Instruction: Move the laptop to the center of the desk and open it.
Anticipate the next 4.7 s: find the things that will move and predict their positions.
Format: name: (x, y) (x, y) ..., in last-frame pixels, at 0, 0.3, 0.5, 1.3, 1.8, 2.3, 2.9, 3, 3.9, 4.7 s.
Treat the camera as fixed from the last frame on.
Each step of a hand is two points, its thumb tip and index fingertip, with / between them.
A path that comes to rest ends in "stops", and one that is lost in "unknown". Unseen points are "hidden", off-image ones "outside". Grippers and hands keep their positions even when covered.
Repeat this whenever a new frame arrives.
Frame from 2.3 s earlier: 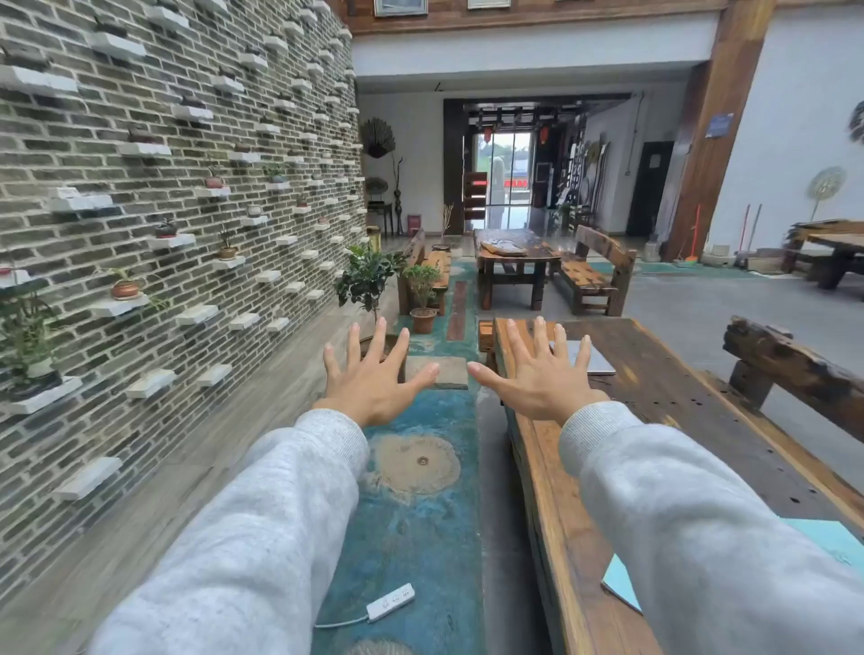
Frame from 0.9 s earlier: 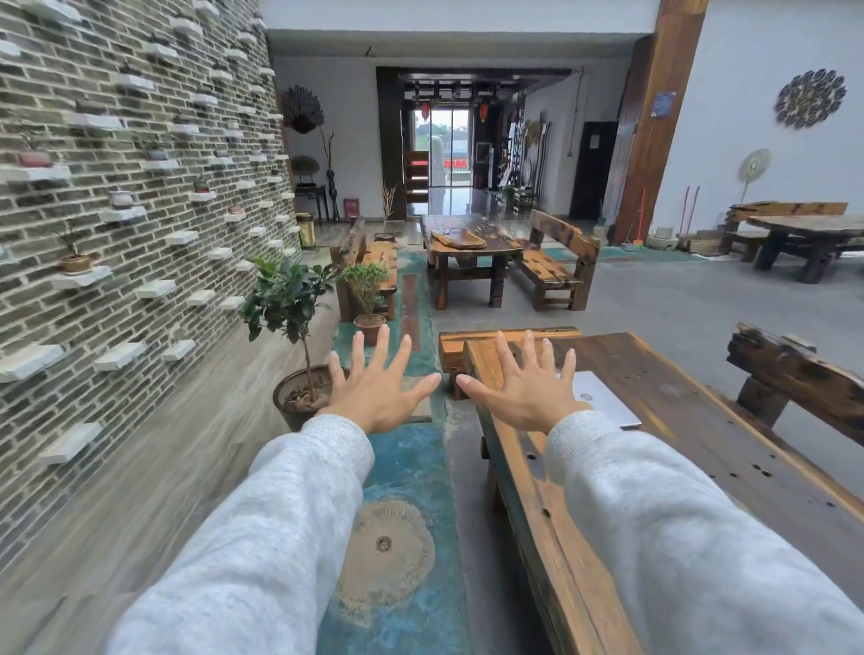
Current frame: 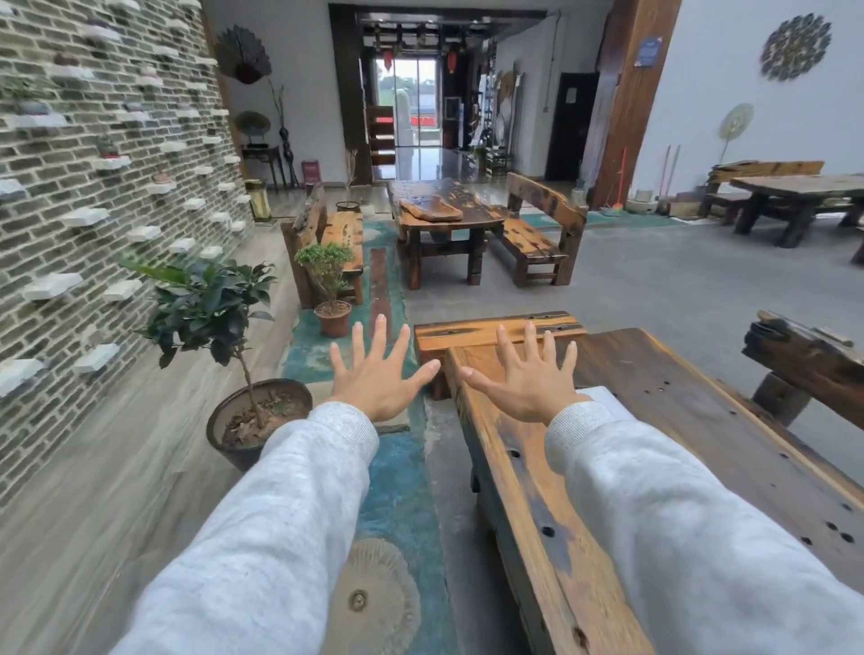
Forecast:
silver HP laptop: (603, 401) (603, 401) (603, 401) (603, 401) (606, 423) (603, 431) (609, 463) (614, 472) (663, 541) (637, 520)
black laptop charger with power cable: hidden hidden hidden (678, 543) (678, 543) (678, 543) (678, 543) (691, 555) (763, 654) (756, 645)
left hand: (437, 362)/(406, 324) (438, 331)/(419, 306) (455, 333)/(441, 310) (545, 364)/(539, 353) (575, 388)/(572, 385) (570, 400)/(577, 389) (571, 425)/(575, 408) (575, 433)/(579, 416) (613, 485)/(620, 469) (588, 469)/(594, 449)
right hand: (465, 365)/(501, 322) (457, 331)/(493, 305) (475, 335)/(511, 317) (574, 369)/(602, 389) (612, 431)/(644, 461) (606, 452)/(642, 468) (613, 500)/(656, 510) (619, 512)/(665, 523) (669, 604)/(730, 630) (645, 563)/(685, 586)

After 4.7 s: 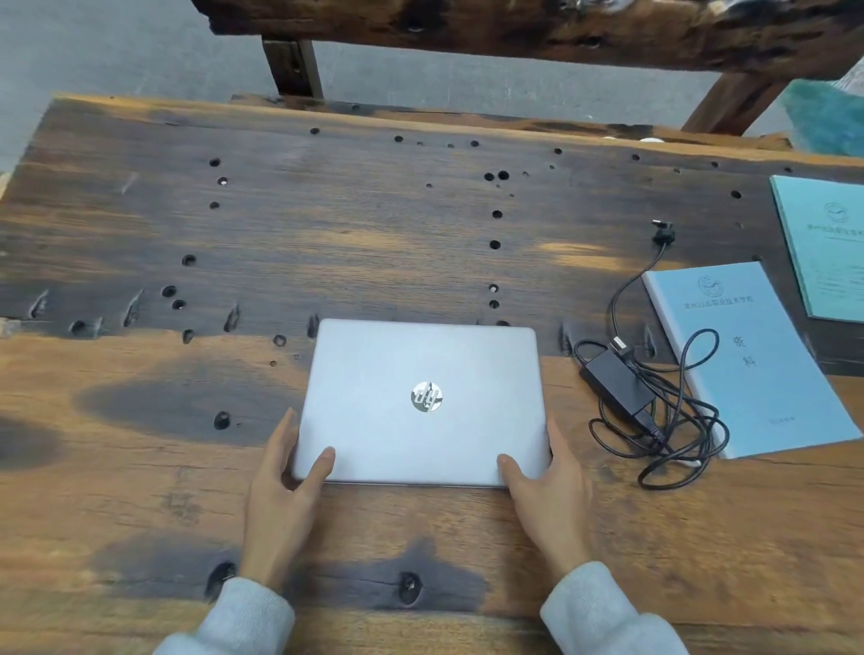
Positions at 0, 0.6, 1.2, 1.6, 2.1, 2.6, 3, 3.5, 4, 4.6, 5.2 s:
silver HP laptop: (425, 401) (424, 399) (426, 393) (428, 399) (429, 400) (429, 400) (429, 400) (428, 392) (432, 359) (435, 343) (435, 340)
left hand: (332, 453)/(294, 410) (321, 432)/(297, 398) (311, 404)/(288, 374) (312, 434)/(294, 412) (312, 439)/(296, 416) (428, 539)/(421, 486) stops
right hand: (507, 456)/(541, 415) (521, 441)/(544, 408) (521, 427)/(549, 390) (535, 453)/(573, 436) (455, 482)/(451, 478) (454, 481)/(452, 477) (460, 475)/(454, 475) (494, 374)/(477, 388) (493, 232)/(483, 261) (484, 170)/(486, 204) (489, 171)/(485, 206)

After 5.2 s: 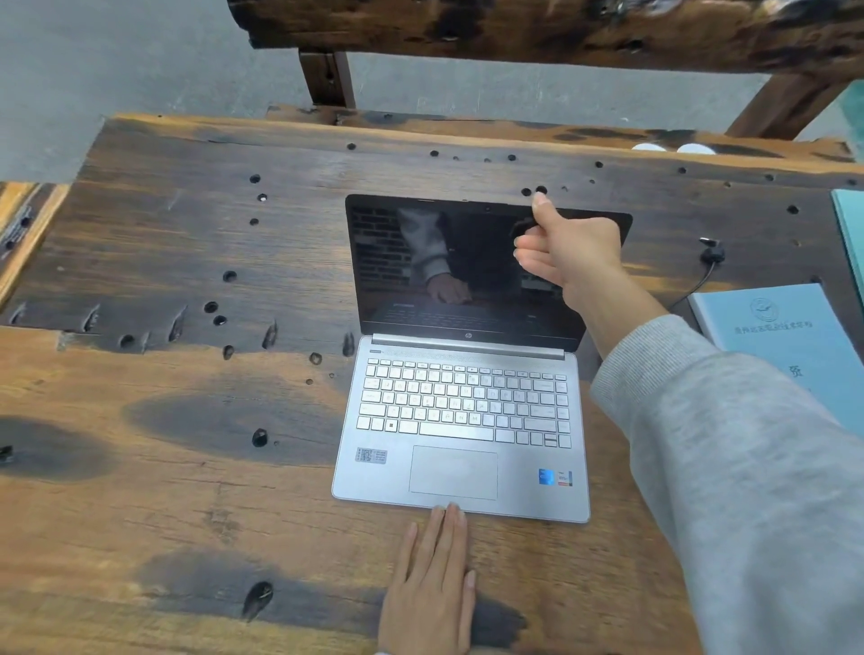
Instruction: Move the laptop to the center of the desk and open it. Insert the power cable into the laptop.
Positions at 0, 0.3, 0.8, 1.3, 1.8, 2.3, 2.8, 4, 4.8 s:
silver HP laptop: (470, 361) (469, 360) (449, 345) (449, 345) (449, 345) (449, 345) (449, 345) (449, 345) (461, 345)
black laptop charger with power cable: (709, 263) (709, 263) (709, 263) (709, 263) (709, 263) (748, 350) (766, 362) (792, 467) (784, 467)
left hand: (469, 570)/(455, 514) (470, 581)/(456, 518) (503, 422)/(500, 388) (686, 350)/(668, 308) (693, 318)/(666, 304) (681, 312)/(677, 312) (689, 340)/(683, 335) (604, 411)/(594, 389) (474, 389)/(413, 343)
right hand: (535, 196)/(529, 231) (557, 220)/(540, 248) (699, 328)/(687, 329) (804, 341)/(794, 328) (752, 288)/(749, 278) (717, 240)/(720, 254) (692, 248)/(685, 257) (638, 372)/(624, 352) (598, 364)/(598, 373)

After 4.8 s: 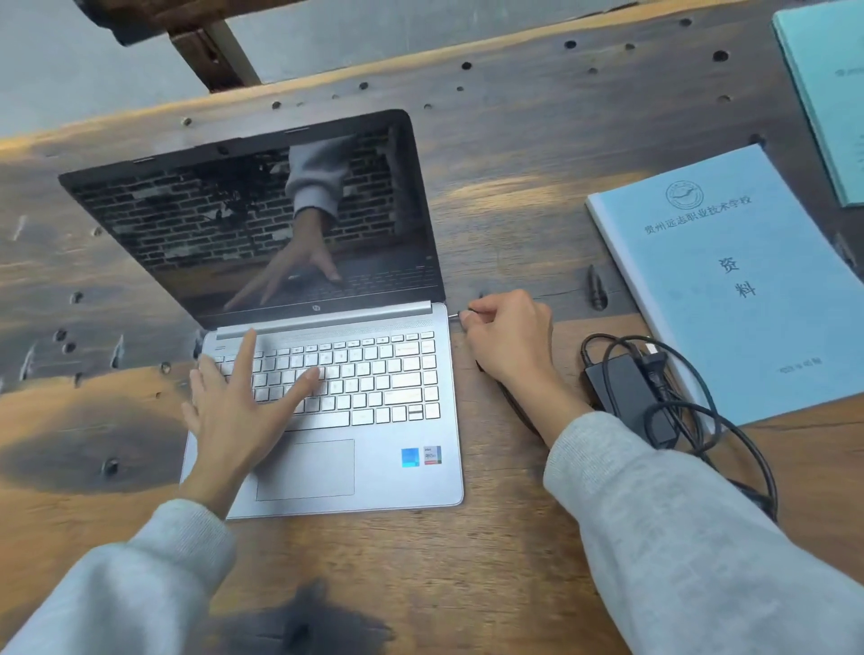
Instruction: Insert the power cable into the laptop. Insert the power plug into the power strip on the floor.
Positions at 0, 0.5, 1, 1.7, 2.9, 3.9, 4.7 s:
silver HP laptop: (311, 321) (310, 321) (310, 323) (308, 321) (360, 392) stops
black laptop charger with power cable: (651, 402) (649, 406) (647, 408) (648, 411) (656, 441) (703, 454) (804, 467)
left hand: (314, 371)/(252, 331) (333, 377)/(270, 328) (302, 359)/(246, 326) (299, 361)/(243, 325) (698, 466)/(669, 374) (671, 418)/(691, 399) outside
right hand: (470, 309)/(476, 320) (459, 311)/(463, 312) (462, 316)/(457, 329) (462, 317)/(462, 314) (707, 431)/(707, 421) (831, 487)/(800, 478) outside

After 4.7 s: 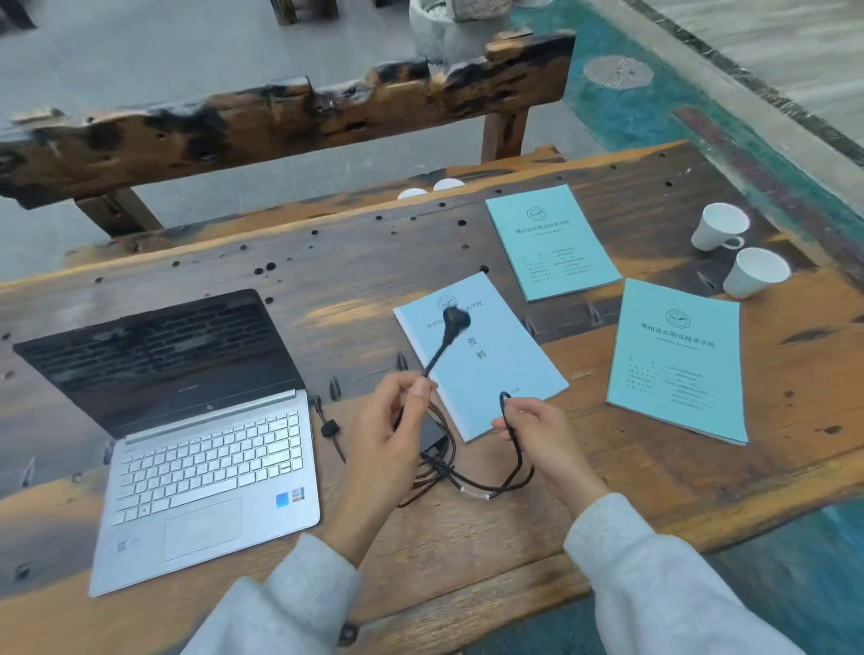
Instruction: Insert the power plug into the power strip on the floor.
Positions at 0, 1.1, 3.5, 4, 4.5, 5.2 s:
black laptop charger with power cable: (445, 439) (522, 641) outside outside outside outside
left hand: (422, 381)/(440, 391) (619, 612)/(613, 552) outside outside outside outside

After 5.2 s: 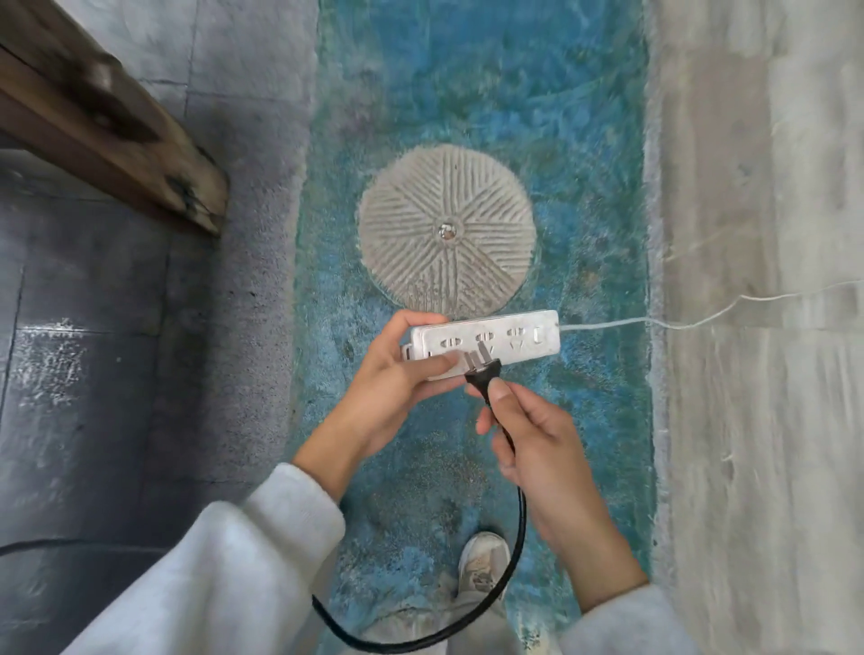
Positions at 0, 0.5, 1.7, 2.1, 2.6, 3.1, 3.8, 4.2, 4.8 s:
black laptop charger with power cable: (513, 554) (576, 616) (581, 594) (560, 591) (492, 530) (512, 562) (455, 483) (448, 415) (407, 424)
white power strip: (483, 343) (527, 361) (530, 358) (537, 364) (539, 327) (520, 372) (506, 386) (493, 379) (458, 390)
left hand: (460, 363)/(450, 327) (483, 358)/(489, 329) (501, 352)/(506, 328) (508, 352)/(516, 336) (486, 377)/(497, 367) (489, 373)/(496, 367) (452, 473)/(421, 488) (438, 411)/(410, 442) (387, 429)/(387, 437)
right hand: (497, 383)/(469, 391) (515, 409)/(525, 398) (535, 379)/(536, 396) (523, 376)/(525, 387) (472, 361)/(481, 358) (491, 408)/(524, 440) (502, 381)/(510, 398) (479, 370)/(481, 381) (450, 382)/(453, 376)

